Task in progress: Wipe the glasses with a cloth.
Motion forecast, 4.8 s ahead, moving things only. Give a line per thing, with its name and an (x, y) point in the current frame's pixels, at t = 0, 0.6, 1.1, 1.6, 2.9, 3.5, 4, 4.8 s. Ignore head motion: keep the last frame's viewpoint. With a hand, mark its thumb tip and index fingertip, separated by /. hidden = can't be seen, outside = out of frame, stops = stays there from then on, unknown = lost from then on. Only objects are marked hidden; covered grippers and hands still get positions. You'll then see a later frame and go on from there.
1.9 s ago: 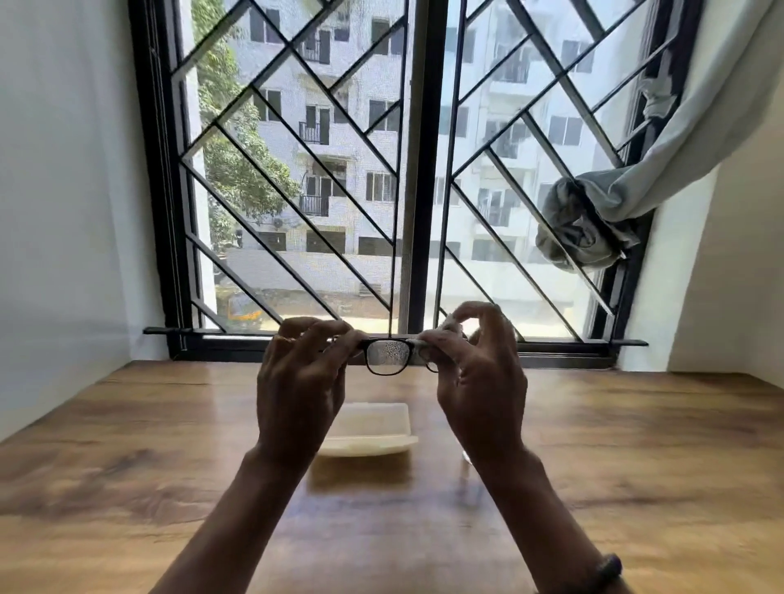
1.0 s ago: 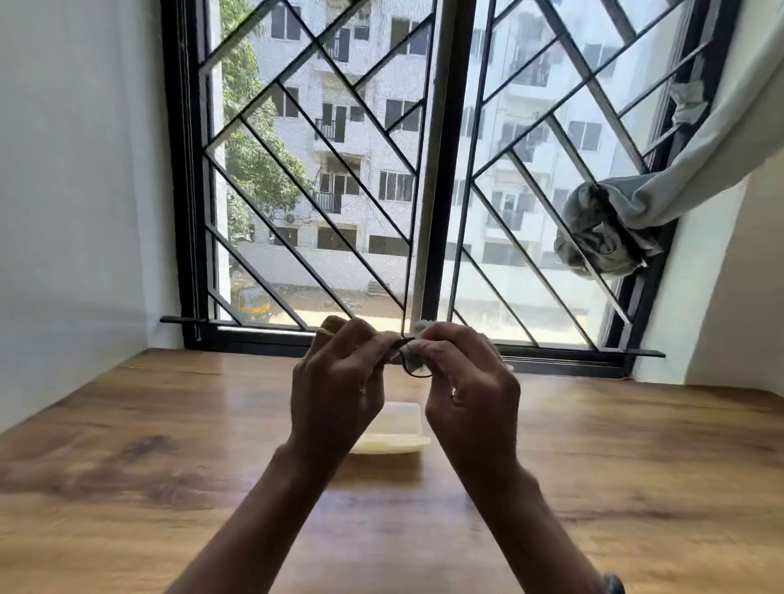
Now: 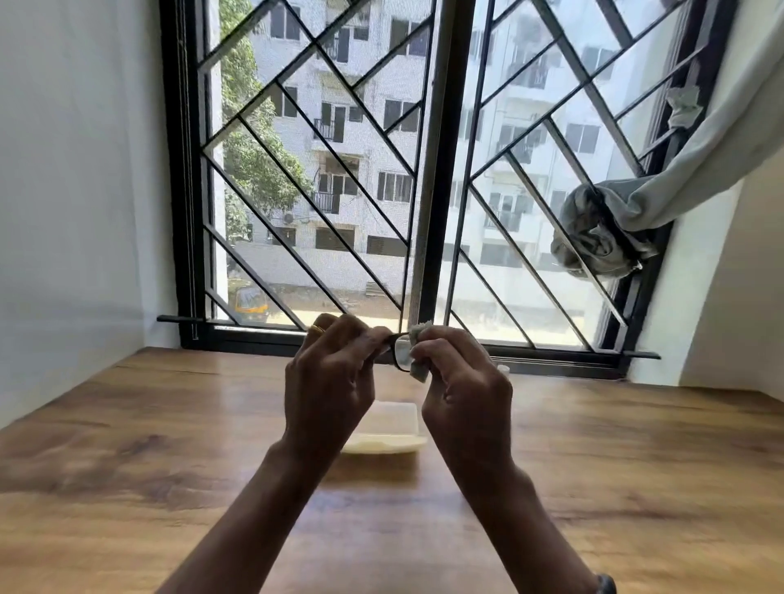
black-framed glasses: (405, 349) (414, 331) (399, 352) (405, 321) (410, 339) (397, 341) (414, 358) (380, 328)
green cleaning cloth: (419, 349) (398, 359) (410, 353) (433, 348) (441, 362) (421, 372) (431, 372) (431, 375)
left hand: (372, 339)/(385, 330) (354, 332)/(359, 323) (367, 343)/(381, 333) (344, 325)/(344, 315) (351, 329)/(359, 318) (341, 323)/(346, 311) (357, 333)/(371, 324) (322, 317)/(326, 308)
right hand: (437, 359)/(417, 351) (424, 366)/(399, 362) (432, 357)/(409, 348) (459, 347)/(447, 333) (457, 359)/(443, 347) (438, 377)/(412, 367) (450, 370)/(427, 353) (447, 369)/(427, 360)

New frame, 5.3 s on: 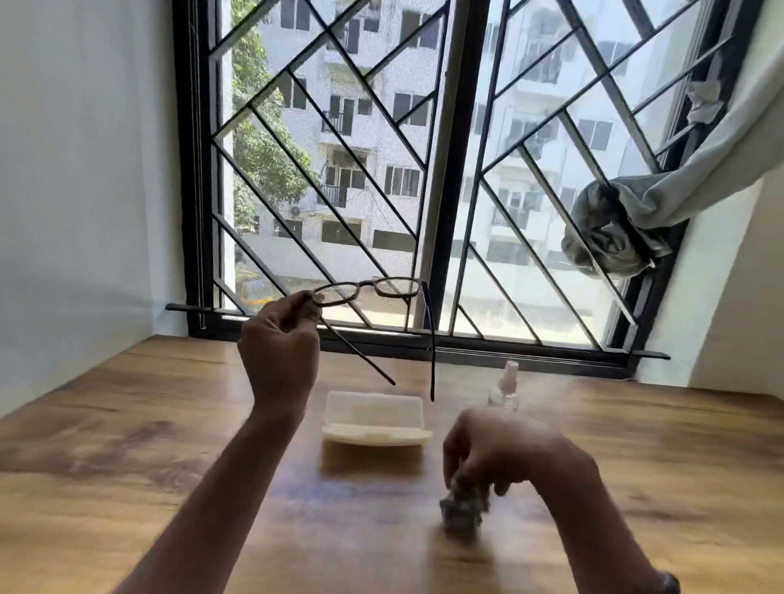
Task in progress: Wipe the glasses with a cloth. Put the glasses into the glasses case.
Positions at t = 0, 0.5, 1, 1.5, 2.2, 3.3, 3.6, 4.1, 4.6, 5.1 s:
black-framed glasses: (366, 289) (397, 308) (432, 317) (426, 316) (455, 314) (430, 353) (402, 388) (381, 412) (373, 434) (365, 438)
left hand: (316, 294)/(310, 286) (341, 301)/(340, 292) (365, 305)/(365, 293) (360, 314)/(360, 301) (378, 323)/(377, 319) (338, 377)/(322, 391) (355, 434)/(339, 429) (329, 458)/(324, 448) (331, 454)/(311, 416) (330, 459)/(315, 404)
right hand: (456, 482)/(451, 481) (465, 335)/(470, 318) (467, 342)/(464, 333) (461, 345)/(460, 342) (483, 337)/(475, 333) (461, 357)/(463, 350) (439, 380)/(437, 376) (426, 402)/(423, 397) (421, 420)/(417, 414) (422, 425)/(411, 411)

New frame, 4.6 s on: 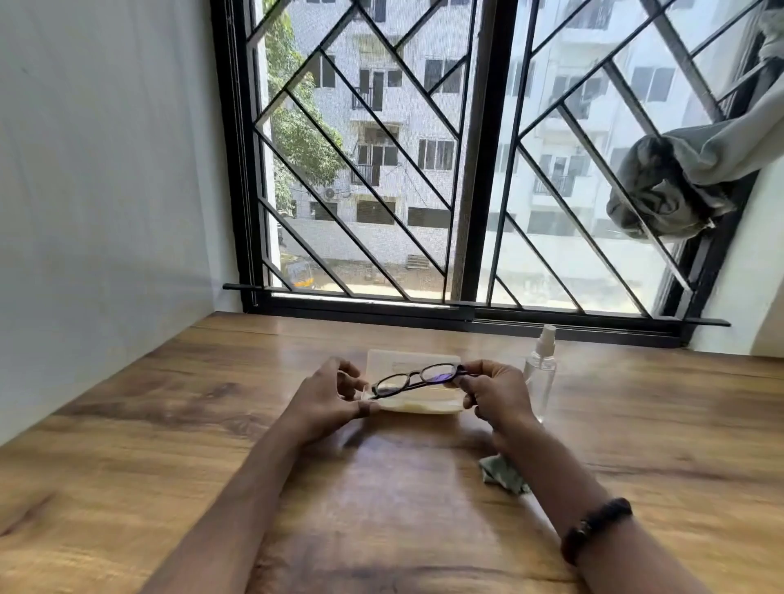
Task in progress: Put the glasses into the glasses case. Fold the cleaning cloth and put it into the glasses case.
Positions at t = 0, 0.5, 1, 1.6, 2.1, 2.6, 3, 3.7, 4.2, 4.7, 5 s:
green cleaning cloth: (501, 473) (501, 473) (501, 473) (501, 473) (501, 473) (501, 473) (494, 457) (461, 413) (471, 421) (468, 408) (461, 397)
left hand: (377, 412)/(357, 379) (376, 416)/(360, 368) (379, 411)/(362, 366) (382, 402)/(369, 374) (384, 399)/(372, 378) (462, 401)/(461, 399) (478, 444)/(476, 422) (441, 387)/(436, 377) (480, 411)/(465, 405) (455, 394)/(457, 396) (422, 366)/(421, 363)
right hand: (460, 383)/(455, 377) (461, 388)/(449, 375) (469, 392)/(456, 387) (478, 392)/(458, 387) (480, 374)/(464, 377) (498, 451)/(501, 448) (505, 437)/(491, 439) (481, 389)/(475, 396) (476, 385)/(464, 394) (467, 409)/(461, 394) (487, 386)/(483, 388)

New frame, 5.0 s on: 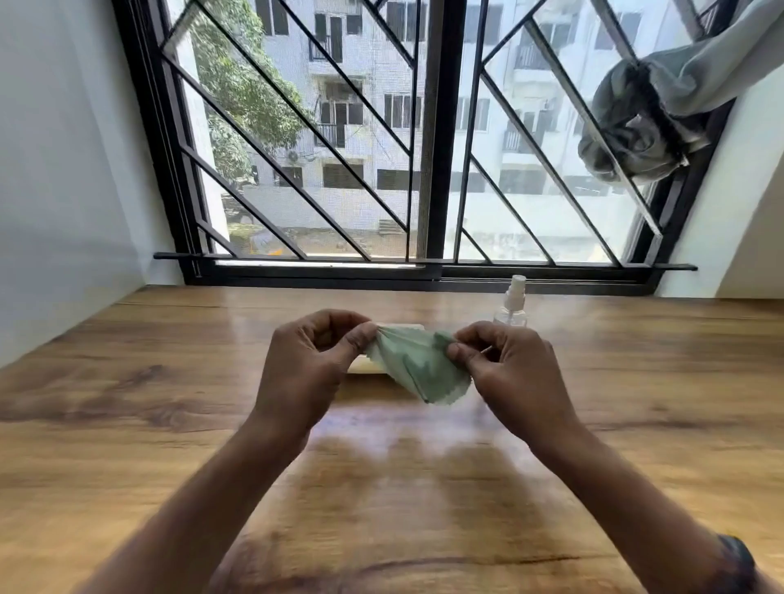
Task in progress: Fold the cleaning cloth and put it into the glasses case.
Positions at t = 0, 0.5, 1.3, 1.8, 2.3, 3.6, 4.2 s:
green cleaning cloth: (419, 364) (404, 353) (416, 417) (418, 442) (433, 518) (411, 359) (422, 483)
left hand: (373, 331)/(371, 328) (350, 308)/(349, 300) (363, 345)/(359, 345) (346, 448)/(351, 445) (350, 521)/(361, 517) (356, 287)/(381, 232) (368, 514)/(411, 433)
right hand: (450, 348)/(446, 351) (450, 350)/(447, 346) (471, 339)/(473, 339) (499, 448)/(494, 450) (512, 501)/(496, 501) (487, 279)/(482, 279) (506, 490)/(506, 498)

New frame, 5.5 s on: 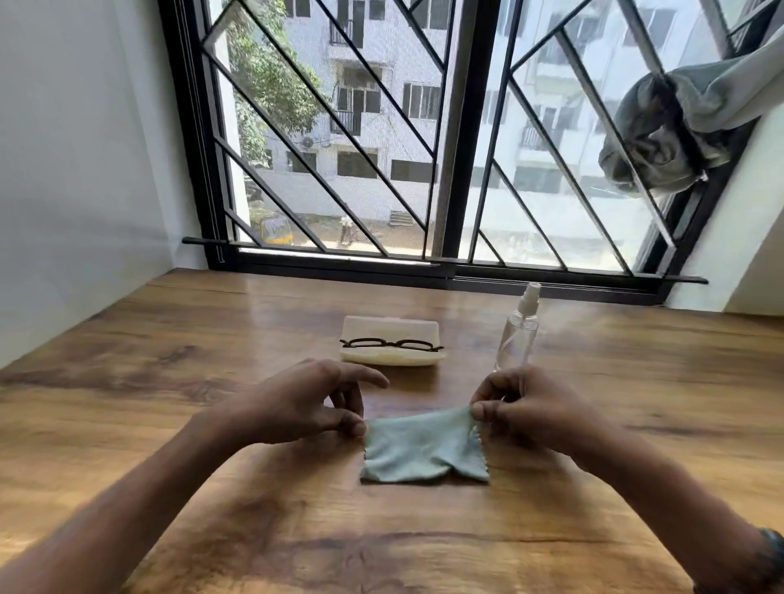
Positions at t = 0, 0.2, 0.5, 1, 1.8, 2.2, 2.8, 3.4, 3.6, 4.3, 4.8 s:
green cleaning cloth: (423, 447) (424, 444) (427, 446) (428, 454) (432, 453) (432, 452) (378, 449) (395, 435) (422, 451) (454, 449) (463, 454)
left hand: (366, 424)/(395, 382) (369, 421)/(398, 381) (393, 425)/(389, 398) (386, 474)/(382, 397) (398, 466)/(390, 402) (395, 466)/(386, 400) (371, 412)/(376, 409) (378, 410)/(382, 416) (405, 401)/(408, 405) (476, 409)/(476, 402) (470, 420)/(453, 415)
right hand: (473, 412)/(475, 417) (472, 408)/(474, 416) (474, 421)/(482, 406) (487, 486)/(476, 422) (482, 475)/(462, 412) (489, 473)/(468, 414) (363, 492)/(370, 469) (395, 452)/(397, 449) (428, 444)/(428, 453) (494, 457)/(499, 470) (511, 459)/(507, 444)

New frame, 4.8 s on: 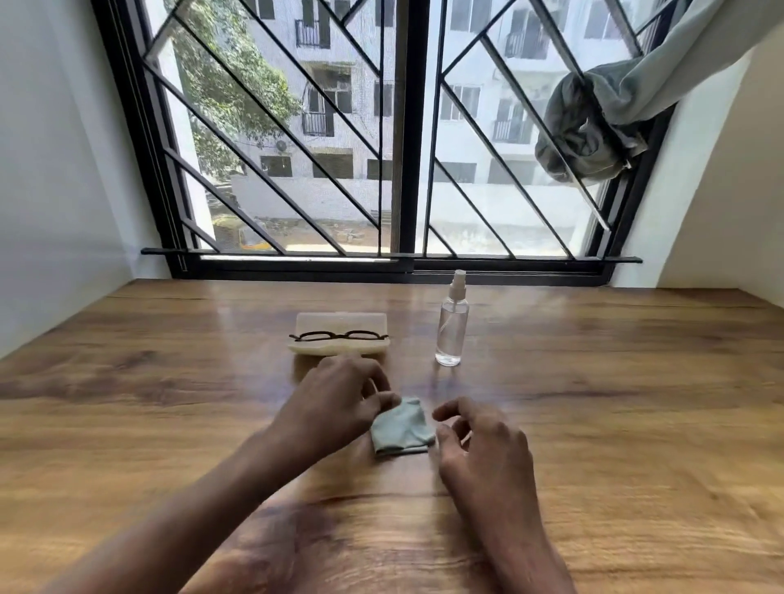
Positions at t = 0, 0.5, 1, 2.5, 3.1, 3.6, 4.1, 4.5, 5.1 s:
green cleaning cloth: (402, 429) (402, 429) (400, 428) (389, 410) (396, 400) (397, 404) (397, 412) stops
left hand: (401, 396)/(389, 393) (383, 416)/(378, 387) (384, 406)/(379, 393) (372, 397)/(389, 350) (375, 386)/(391, 339) (374, 395)/(389, 348) (372, 410)/(392, 363) (370, 377)/(381, 367) (383, 406)/(377, 404)
right hand: (436, 427)/(432, 414) (440, 420)/(423, 416) (408, 403)/(400, 399) (410, 395)/(395, 370) (418, 375)/(397, 358) (422, 384)/(403, 364) (422, 406)/(397, 385) (429, 375)/(418, 375) (411, 413)/(410, 409)

